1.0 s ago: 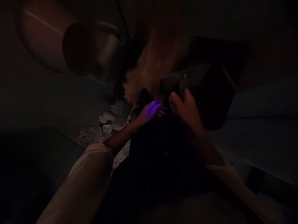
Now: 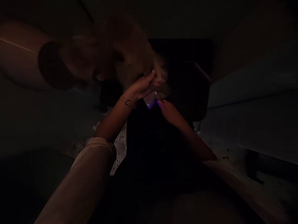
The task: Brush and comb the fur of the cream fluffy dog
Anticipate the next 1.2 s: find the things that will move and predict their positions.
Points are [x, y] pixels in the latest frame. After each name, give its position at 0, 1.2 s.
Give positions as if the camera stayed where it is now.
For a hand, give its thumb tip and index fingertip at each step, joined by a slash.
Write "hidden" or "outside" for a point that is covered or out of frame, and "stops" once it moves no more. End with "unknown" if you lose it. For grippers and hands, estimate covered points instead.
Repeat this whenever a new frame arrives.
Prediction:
metal slicker brush: [156, 96] [165, 90]
right hand: [158, 100]/[156, 106] [170, 98]/[176, 97]

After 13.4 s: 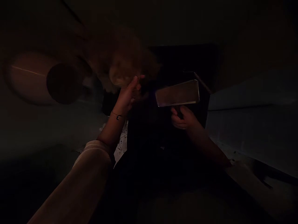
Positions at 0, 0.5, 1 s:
cream fluffy dog: [120, 56] [121, 49] hidden
metal slicker brush: [178, 95] [140, 81] [138, 102]
left hand: [137, 75]/[145, 78] [134, 74]/[137, 74] unknown
right hand: [175, 102]/[172, 113] [145, 85]/[146, 95] [144, 111]/[146, 117]

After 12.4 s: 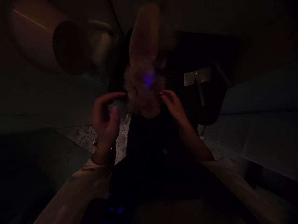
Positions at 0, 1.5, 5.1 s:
cream fluffy dog: [147, 68] [159, 68] [159, 76]
left hand: [119, 104]/[119, 94] [191, 99]/[192, 88] [157, 105]/[160, 101]
right hand: [161, 96]/[161, 92] [206, 97]/[213, 89] [197, 86]/[203, 84]

